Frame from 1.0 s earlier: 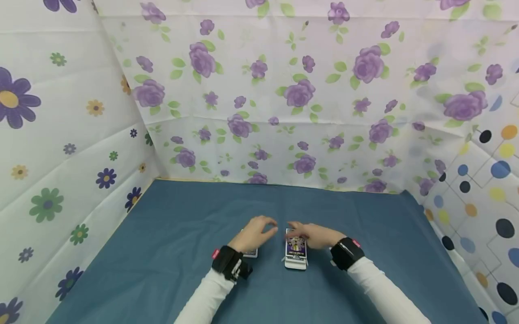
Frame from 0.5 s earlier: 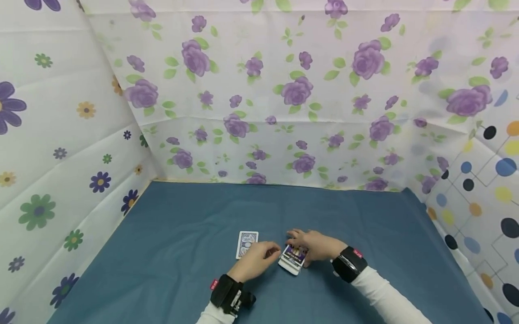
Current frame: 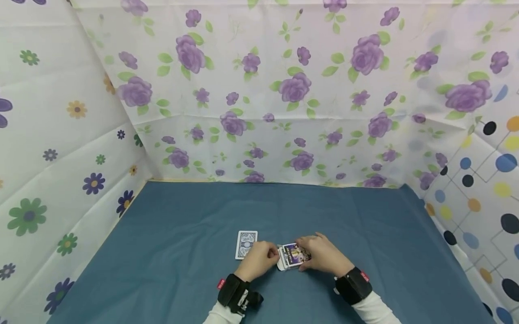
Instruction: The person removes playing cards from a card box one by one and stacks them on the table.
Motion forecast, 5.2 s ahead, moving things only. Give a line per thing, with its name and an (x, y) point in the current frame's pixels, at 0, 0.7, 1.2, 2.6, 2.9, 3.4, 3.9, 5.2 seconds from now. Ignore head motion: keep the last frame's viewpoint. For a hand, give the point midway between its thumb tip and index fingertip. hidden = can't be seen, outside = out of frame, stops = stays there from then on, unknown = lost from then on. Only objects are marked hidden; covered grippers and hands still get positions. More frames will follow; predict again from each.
purple playing card box: (294, 255) (295, 245) (300, 240) (301, 241) (299, 242) (296, 244) (293, 245) (289, 250)
blue-backed playing card: hidden hidden (279, 225) (243, 227) (240, 231) stops
left hand: (276, 255) (277, 246) (268, 237) (236, 227) (237, 228) (241, 226) (275, 245) (271, 253)
right hand: (292, 253) (289, 244) (292, 241) (295, 240) (292, 242) (289, 244) (286, 245) (282, 248)

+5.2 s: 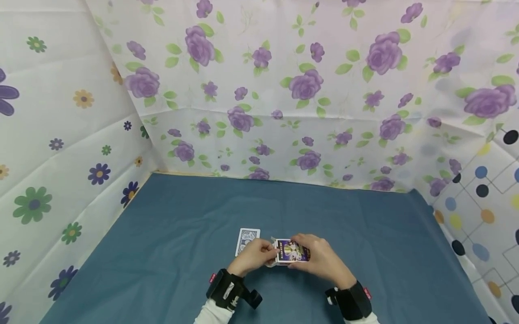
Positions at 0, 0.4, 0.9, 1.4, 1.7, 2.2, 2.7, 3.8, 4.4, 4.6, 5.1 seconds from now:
purple playing card box: (292, 251) (296, 249) (302, 245) (304, 242) (303, 243) (302, 244) (302, 245) (301, 247) (303, 245) stops
blue-backed playing card: hidden (277, 245) (276, 240) (249, 235) (244, 238) (247, 240) (251, 241) (255, 240) stops
blue-backed playing card: hidden hidden hidden hidden hidden hidden hidden hidden (286, 242) (283, 240) (261, 237)
left hand: (274, 253) (274, 247) (265, 242) (235, 224) (235, 223) (238, 225) (239, 224) (282, 245) (276, 241) (268, 237) (242, 226)
right hand: (285, 249) (287, 247) (293, 243) (296, 240) (295, 241) (295, 242) (294, 243) (293, 244) (294, 243) stops

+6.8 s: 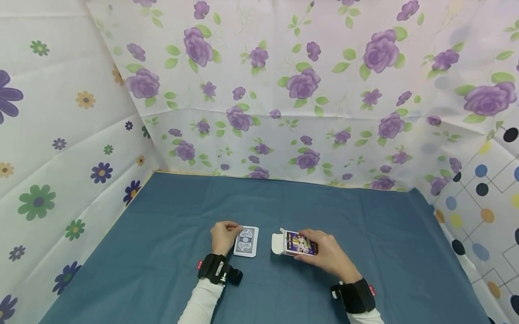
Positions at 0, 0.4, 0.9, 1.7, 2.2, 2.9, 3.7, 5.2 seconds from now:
blue-backed playing card: hidden hidden hidden hidden (282, 242) (275, 237) (246, 239) (245, 239)
left hand: (238, 225) (239, 225) (271, 232) (280, 245) (276, 237) (258, 233) (233, 222) (247, 222)

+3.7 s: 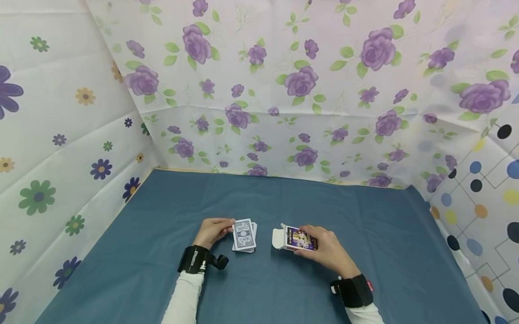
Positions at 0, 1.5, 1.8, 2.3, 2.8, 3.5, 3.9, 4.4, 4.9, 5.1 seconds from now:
blue-backed playing card: hidden hidden hidden hidden (276, 233) (254, 226) (237, 226) stops
left hand: (232, 219) (245, 218) (279, 236) (280, 242) (271, 239) (243, 224) (232, 216) (236, 219) (236, 220) (240, 218)

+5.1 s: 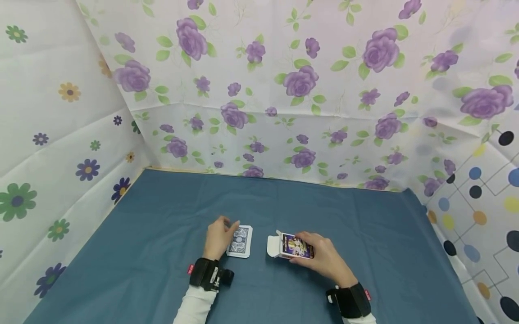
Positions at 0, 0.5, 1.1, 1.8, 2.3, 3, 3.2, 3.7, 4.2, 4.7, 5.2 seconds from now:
blue-backed playing card: hidden hidden hidden (275, 246) (275, 243) (252, 225) (243, 220) (235, 236) (235, 239) stops
left hand: (236, 221) (278, 241) (276, 243) (272, 243) (267, 242) (240, 223) (230, 217) (227, 221) (229, 226) (229, 226) (274, 241)

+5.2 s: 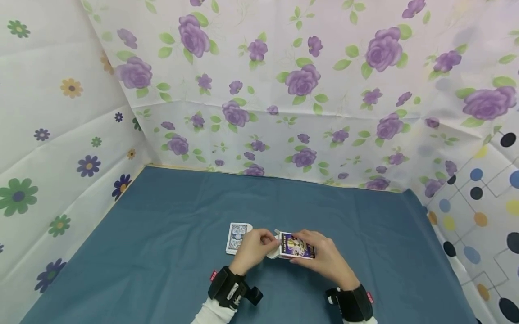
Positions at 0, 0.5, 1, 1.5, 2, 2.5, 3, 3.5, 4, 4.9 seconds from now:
blue-backed playing card: hidden hidden hidden (275, 243) (269, 240) (260, 233) (244, 235) (235, 235) (235, 237) (238, 238)
left hand: (274, 240) (275, 249) (275, 250) (271, 247) (258, 241) (245, 230) (232, 227) stops

